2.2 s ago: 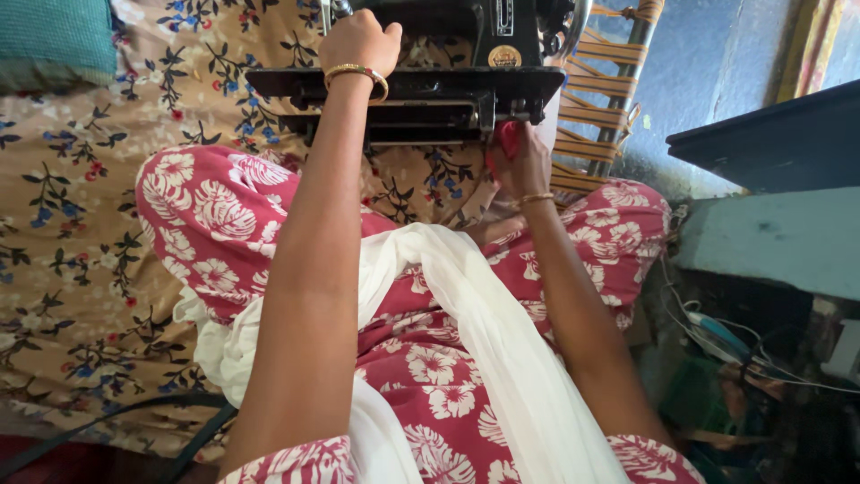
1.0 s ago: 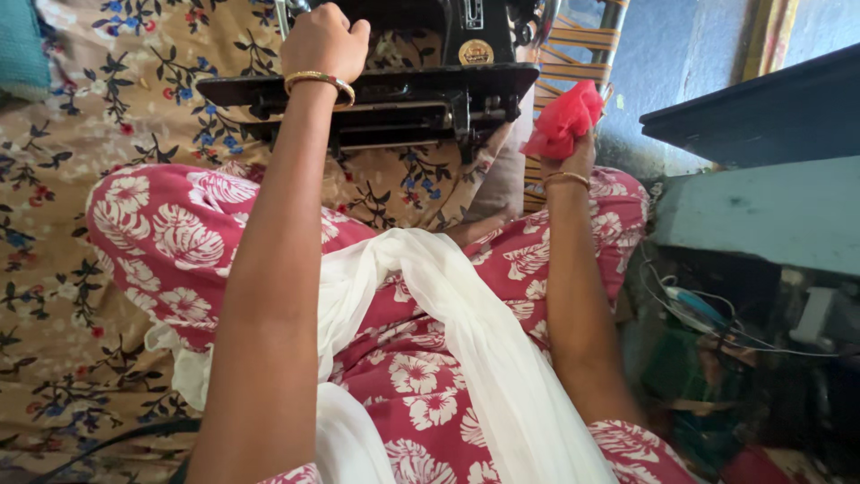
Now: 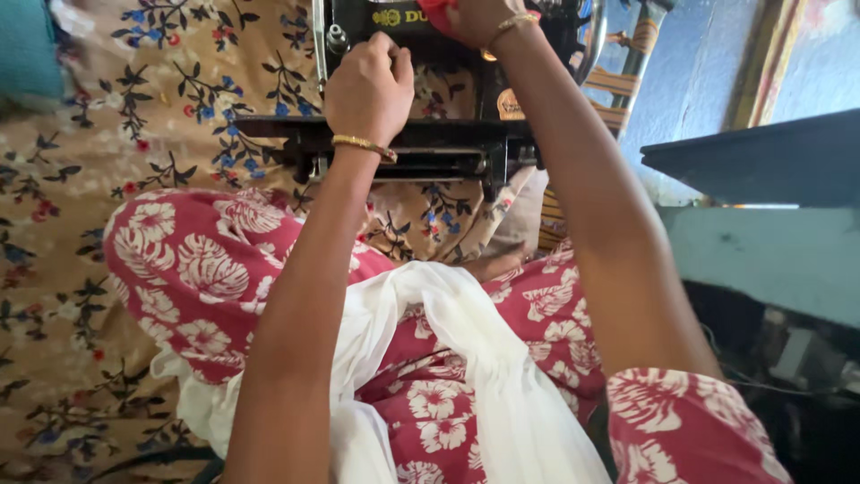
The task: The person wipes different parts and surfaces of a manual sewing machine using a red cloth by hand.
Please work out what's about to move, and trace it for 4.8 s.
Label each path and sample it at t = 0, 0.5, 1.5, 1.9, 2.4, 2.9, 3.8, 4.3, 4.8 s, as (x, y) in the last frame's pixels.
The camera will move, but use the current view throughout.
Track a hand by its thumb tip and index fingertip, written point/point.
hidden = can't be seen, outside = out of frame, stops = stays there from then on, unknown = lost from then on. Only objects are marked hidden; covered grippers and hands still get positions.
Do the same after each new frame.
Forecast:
black sewing machine: (450, 74) (450, 65) (494, 107) (462, 123) (463, 123) (448, 116) (508, 96) (508, 50) (508, 100)
red cloth: (435, 11) (423, 18) (435, 65) (440, 67) (436, 86) (644, 93) (643, 140) (674, 81) (672, 100)
left hand: (406, 49)/(391, 60) (427, 75)/(401, 87) (413, 166)/(393, 152) (419, 168)/(401, 148) (419, 172)/(399, 140) (430, 183)/(400, 146) (425, 78)/(425, 86) (399, 37)/(404, 65) (433, 79)/(456, 68)
right hand: (438, 9)/(455, 13) (427, 58)/(446, 7) (443, 96)/(442, 26) (444, 87)/(439, 29) (443, 104)/(434, 46) (583, 124)/(594, 73) (602, 148)/(610, 125) (618, 109)/(625, 82) (633, 137)/(637, 123)

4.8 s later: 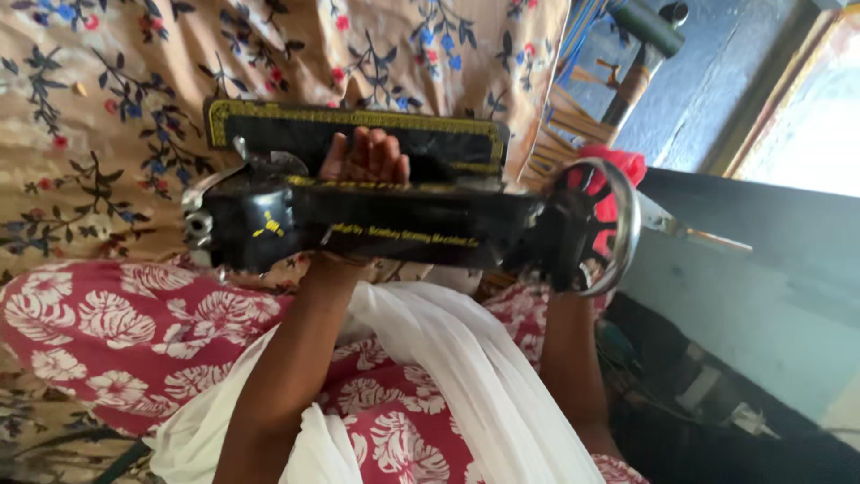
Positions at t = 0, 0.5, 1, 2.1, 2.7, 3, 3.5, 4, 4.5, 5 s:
black sewing machine: (403, 218) (380, 220) stops
red cloth: (613, 177) (510, 262) (342, 228) (187, 160) (197, 203) (333, 211) (353, 217) (373, 222) (449, 283) (343, 208)
left hand: (340, 146)/(362, 146) (317, 270)/(334, 262) (246, 283)/(250, 268) (129, 231)/(105, 211) (122, 234)/(101, 217) (134, 235)/(108, 216) (142, 276)/(108, 253) (280, 319)/(278, 307) (242, 261)/(226, 242) (217, 257)/(188, 235)
right hand: (567, 208)/(575, 191) (512, 257)/(514, 244) (344, 253)/(352, 213) (170, 214)/(180, 159) (215, 237)/(180, 214) (317, 238)/(304, 218) (322, 190)/(356, 153) (364, 254)/(353, 222) (454, 299)/(436, 273) (299, 235)/(279, 167)

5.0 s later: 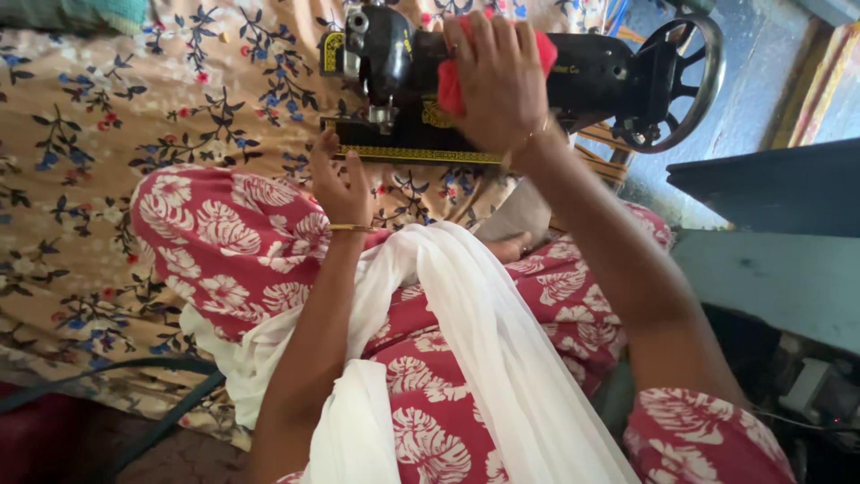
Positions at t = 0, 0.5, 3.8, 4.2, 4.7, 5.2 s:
red cloth: (490, 67) (533, 82) (486, 72) (576, 125) (616, 62) (672, 94)
left hand: (350, 151)/(330, 130) (348, 134)/(324, 112) (413, 58)/(403, 32) outside/(452, 14) outside/(499, 5) (500, 5)/(484, 30)
right hand: (445, 101)/(451, 21) (505, 115)/(490, 64) (499, 86)/(469, 40) (568, 166)/(562, 125) (601, 107)/(590, 38) (670, 118)/(665, 75)

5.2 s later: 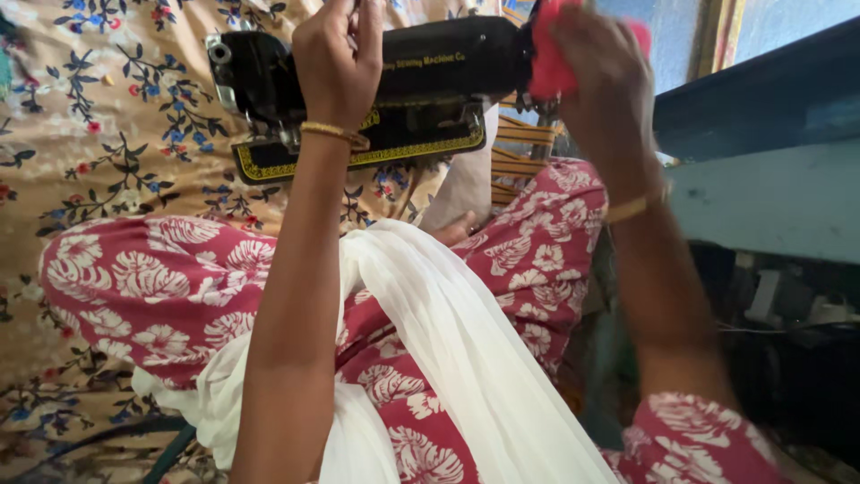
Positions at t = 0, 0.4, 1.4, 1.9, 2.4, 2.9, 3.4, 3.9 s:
red cloth: (571, 51) (565, 131) (573, 72) outside (578, 107) (592, 5) (630, 112) (383, 8)
left hand: outside/(367, 25) (380, 5)/(363, 46) outside outside outside/(351, 16) outside outside/(351, 18) (294, 4)/outside
right hand: (576, 76)/(559, 34) (568, 150)/(553, 117) (561, 90)/(573, 69) outside (567, 109)/(568, 92) (578, 41)/(606, 10) (623, 114)/(642, 100) (335, 114)/(326, 2)

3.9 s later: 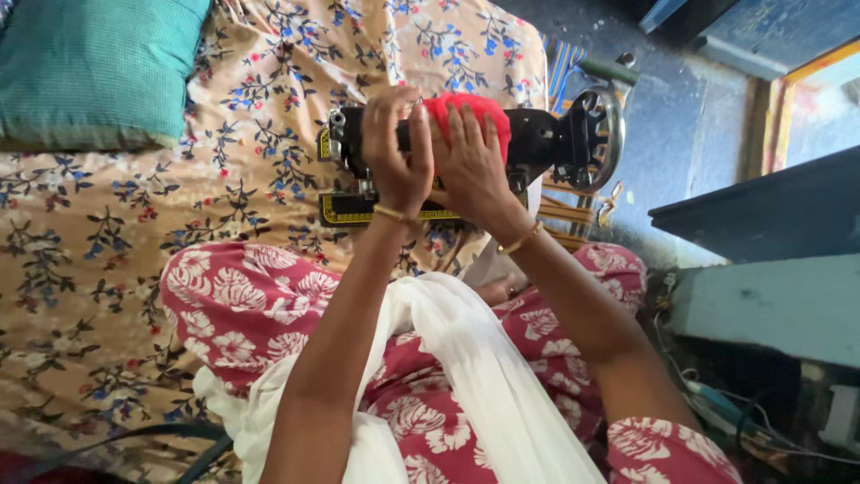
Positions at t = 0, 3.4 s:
red cloth: (468, 118) (419, 211)
left hand: (416, 108)/(413, 97) (378, 103)/(371, 123)
right hand: (420, 185)/(431, 111) (396, 239)/(394, 202)

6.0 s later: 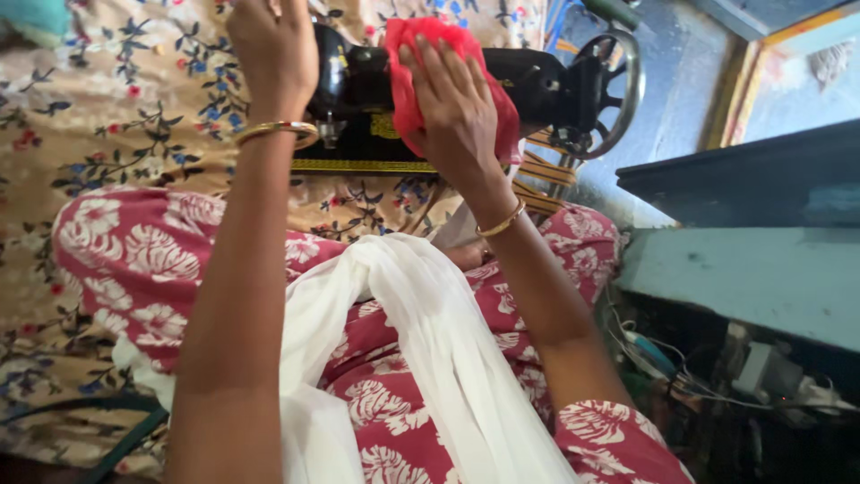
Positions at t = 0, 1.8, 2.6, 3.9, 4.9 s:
red cloth: (450, 83) (427, 161) (361, 37) (396, 161) (380, 123)
left hand: outside/(285, 13) outside/(293, 14) outside/(292, 11) (328, 9)/(317, 29) outside
right hand: (405, 114)/(407, 49) (437, 188)/(418, 154) (348, 96)/(341, 54) (372, 126)/(386, 131) (351, 71)/(355, 37)

